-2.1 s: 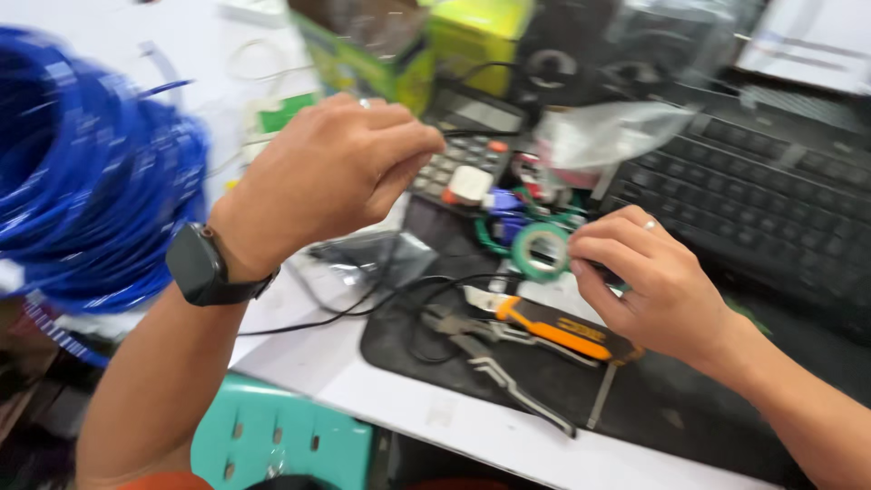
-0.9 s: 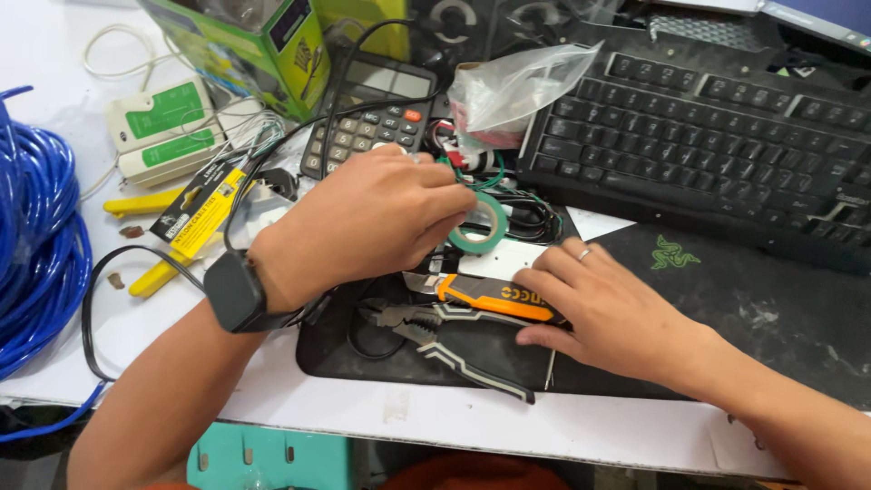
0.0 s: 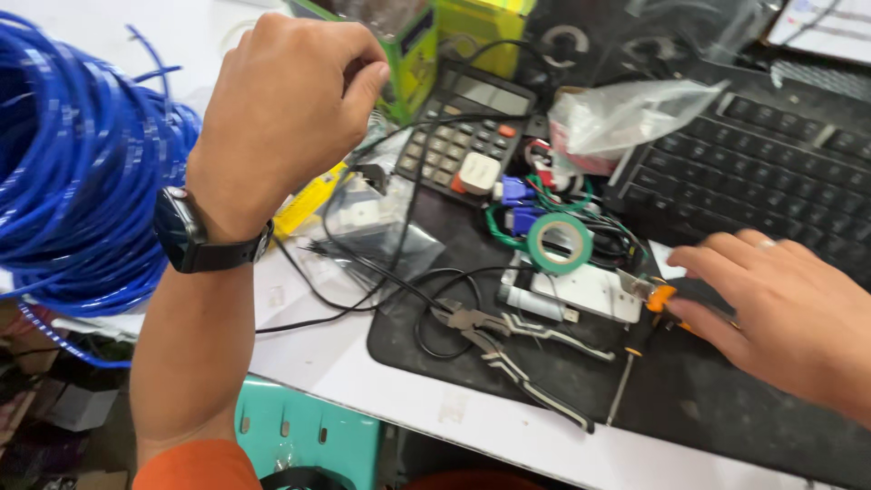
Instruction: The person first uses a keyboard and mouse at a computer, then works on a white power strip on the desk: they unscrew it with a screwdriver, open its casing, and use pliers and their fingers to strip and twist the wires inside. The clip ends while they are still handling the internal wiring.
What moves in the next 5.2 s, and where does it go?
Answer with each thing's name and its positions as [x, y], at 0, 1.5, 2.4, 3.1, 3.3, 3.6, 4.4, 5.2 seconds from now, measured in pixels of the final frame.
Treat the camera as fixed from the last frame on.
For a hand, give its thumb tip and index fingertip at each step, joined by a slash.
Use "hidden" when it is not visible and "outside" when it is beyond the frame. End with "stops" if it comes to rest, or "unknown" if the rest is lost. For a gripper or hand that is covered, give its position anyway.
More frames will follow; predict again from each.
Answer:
white power strip: [588, 290] [588, 290] [746, 278] [690, 345] stops
small white plug: [357, 214] [357, 214] [357, 214] [357, 214] [357, 214] [357, 214] [348, 198] [405, 151]
orange utility knife: [656, 295] [697, 279] stops
black power cable: [388, 272] [377, 258] [379, 292] stops
bag of cable ties with yellow label: [347, 231] [347, 231] [347, 231] [347, 231] [347, 231] [329, 193] [245, 180] [310, 196]
left hand: [384, 69]/[374, 71] [423, 51]/[420, 60] [628, 295]/[643, 241] [333, 118]/[345, 114] [275, 134]/[285, 128] [312, 213]/[291, 161] [193, 139]/[230, 112] [310, 109]/[332, 84]
right hand: [670, 313]/[672, 261] [612, 215]/[629, 191] [765, 279]/[742, 227] [612, 279]/[620, 244] [483, 262]/[491, 232] [387, 194]/[379, 184] [364, 199]/[355, 182] [420, 170]/[426, 149]

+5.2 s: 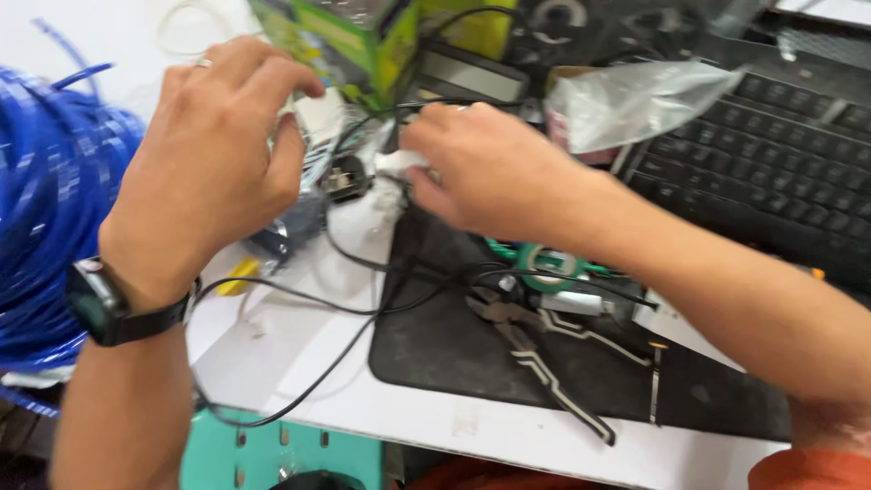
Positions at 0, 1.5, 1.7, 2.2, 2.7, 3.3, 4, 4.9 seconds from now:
white power strip: [687, 333] [713, 306] [707, 360] stops
orange and black screwdriver: [657, 347] [717, 337] [734, 287] [862, 288] [823, 290] [649, 255] [425, 238] [632, 303]
small white plug: [397, 163] [835, 324] [839, 324] [843, 324] [783, 318] hidden hidden hidden
left hand: [287, 129]/[311, 98] [737, 260]/[760, 262] [752, 275]/[776, 268] outside [737, 206]/[749, 187] [397, 150]/[413, 148] [326, 197]/[329, 186] [520, 272]/[505, 255]
right hand: [415, 182]/[419, 158] [834, 342]/[811, 305] [856, 380]/[825, 316] outside [787, 303]/[798, 291] [619, 262]/[605, 238] [450, 248]/[397, 229] [672, 333]/[615, 292]

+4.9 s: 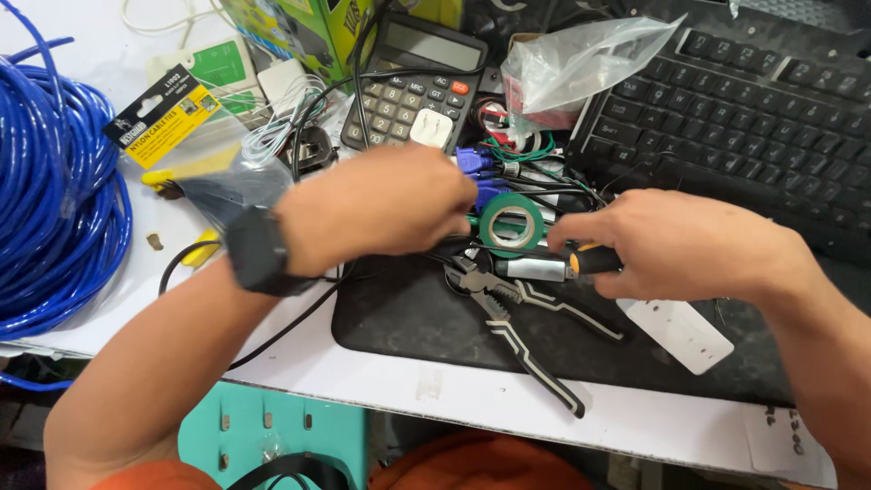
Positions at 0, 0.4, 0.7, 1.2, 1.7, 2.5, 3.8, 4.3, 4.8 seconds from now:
orange and black screwdriver: [578, 263] [575, 266] [575, 247] [584, 227] [731, 239] [822, 284] outside outside outside
small white plug: hidden hidden hidden hidden [745, 286] [794, 279] [801, 274] [804, 271] [807, 269]
black power cable: [340, 276] [356, 261] [339, 256] [458, 218] [450, 167] [530, 185] [500, 196] [509, 195] [512, 195]
left hand: [459, 228]/[447, 213] [450, 195]/[433, 184] [438, 151]/[439, 126] [443, 234]/[432, 223] [647, 243]/[622, 225] [763, 288]/[784, 255] [769, 292]/[789, 261] [776, 283]/[788, 255] [781, 279]/[787, 258]
right hand: [610, 285]/[560, 250] [597, 291]/[553, 255] [585, 269]/[559, 235] [568, 256]/[567, 226] [707, 262]/[700, 237] [803, 297]/[795, 271] outside outside outside

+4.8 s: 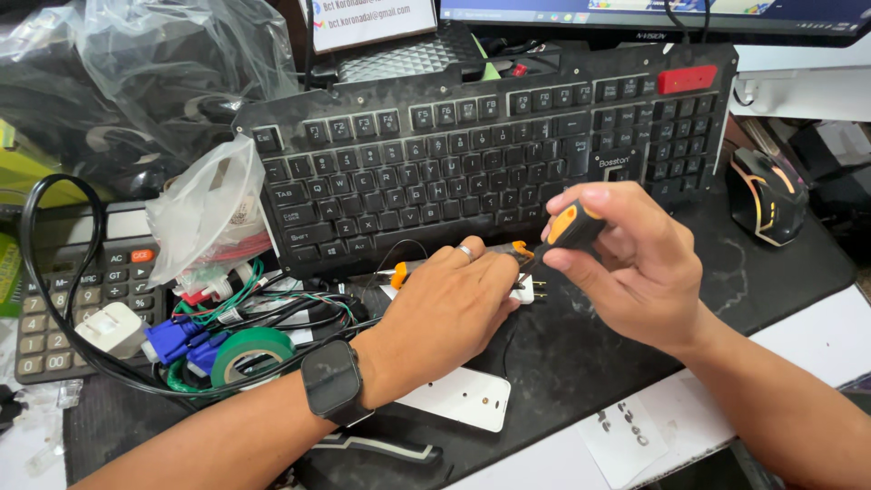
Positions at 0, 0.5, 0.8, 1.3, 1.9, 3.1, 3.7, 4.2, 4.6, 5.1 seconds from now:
orange and black screwdriver: [565, 231] [562, 225] [555, 244] [575, 227] [541, 244] [555, 238] [557, 236] [561, 241] [554, 249] [551, 246]
small white plug: [523, 290] [523, 290] [525, 292] [520, 284] [538, 300] [540, 301] [539, 300] [543, 298] [539, 298] [524, 293]
left hand: [513, 306]/[498, 292] [513, 308]/[500, 290] [514, 309]/[499, 292] [539, 302]/[532, 255] [545, 285]/[524, 266] [544, 289]/[551, 240] [545, 286]/[545, 249] [548, 287]/[548, 254] [543, 290]/[534, 267] [521, 313]/[542, 239]
right hand: [555, 260]/[585, 195] [541, 267]/[581, 187] [555, 277]/[573, 216] [583, 248]/[601, 195] [713, 178]/[712, 140] [742, 195]/[757, 168] [744, 191]/[758, 164] [739, 173]/[776, 138] [556, 245]/[575, 208] [576, 264]/[576, 206]

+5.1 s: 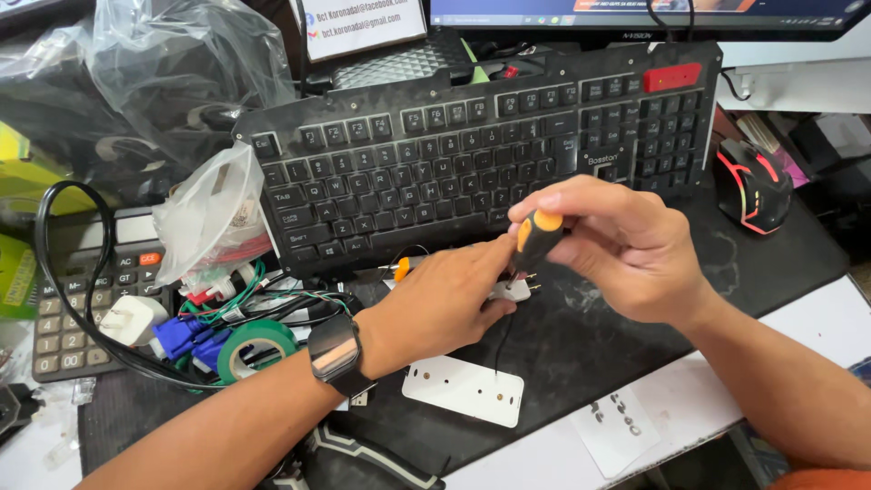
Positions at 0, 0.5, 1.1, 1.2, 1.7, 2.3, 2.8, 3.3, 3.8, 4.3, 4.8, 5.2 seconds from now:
orange and black screwdriver: [533, 242] [544, 233] [565, 233] [569, 229] [569, 224] [544, 234] [544, 226] [576, 365] stops
small white plug: [512, 289] [517, 292] [515, 289] [520, 287] [531, 283] [524, 290] [517, 294] [523, 293] [524, 283] hidden hidden hidden
black power cable: [161, 378] [167, 378] [177, 382] [178, 383] [179, 386] [173, 387] [169, 379] [163, 386] [165, 383] [166, 382] stops
left hand: [510, 308]/[528, 236] [514, 287]/[515, 272] [522, 326]/[505, 272] [518, 324]/[508, 267] [521, 314]/[508, 280] [507, 304]/[504, 277] [520, 310]/[517, 227] [523, 310]/[534, 296] [526, 310]/[528, 299] [500, 313]/[521, 297] [508, 311]/[522, 289] [522, 315]/[526, 290]
right hand: [556, 259]/[553, 203] [532, 275]/[530, 199] [518, 277]/[528, 258] [524, 271]/[536, 256] [533, 270]/[544, 245] [532, 275]/[520, 249] [550, 279]/[534, 248] [723, 38]/outside [695, 44]/outside [712, 14]/outside [686, 21]/[655, 36] [694, 29]/[692, 10]

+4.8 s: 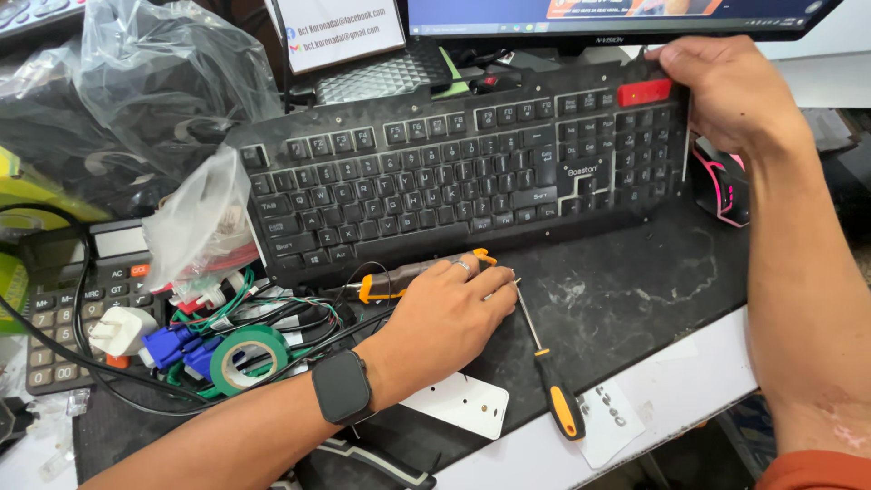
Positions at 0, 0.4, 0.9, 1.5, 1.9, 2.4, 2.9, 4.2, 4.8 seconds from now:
orange and black screwdriver: [546, 362] [546, 362] [546, 362] [635, 235] [549, 227] [534, 246] [534, 250] [536, 229] [539, 233]
left hand: [490, 314]/[504, 292] [504, 317]/[507, 292] [489, 327]/[504, 289] [495, 321]/[512, 287] [510, 320]/[500, 280] [506, 316]/[499, 274] [508, 310]/[497, 267] [508, 310]/[499, 261] [510, 310]/[500, 255]
right hand: [650, 32]/[623, 46] [659, 39]/[656, 21] [565, 324]/[525, 324] [585, 258]/[569, 264] [530, 282]/[525, 274] [520, 289]/[520, 278] [515, 291]/[520, 273] [521, 281]/[514, 275] [518, 294]/[515, 280]

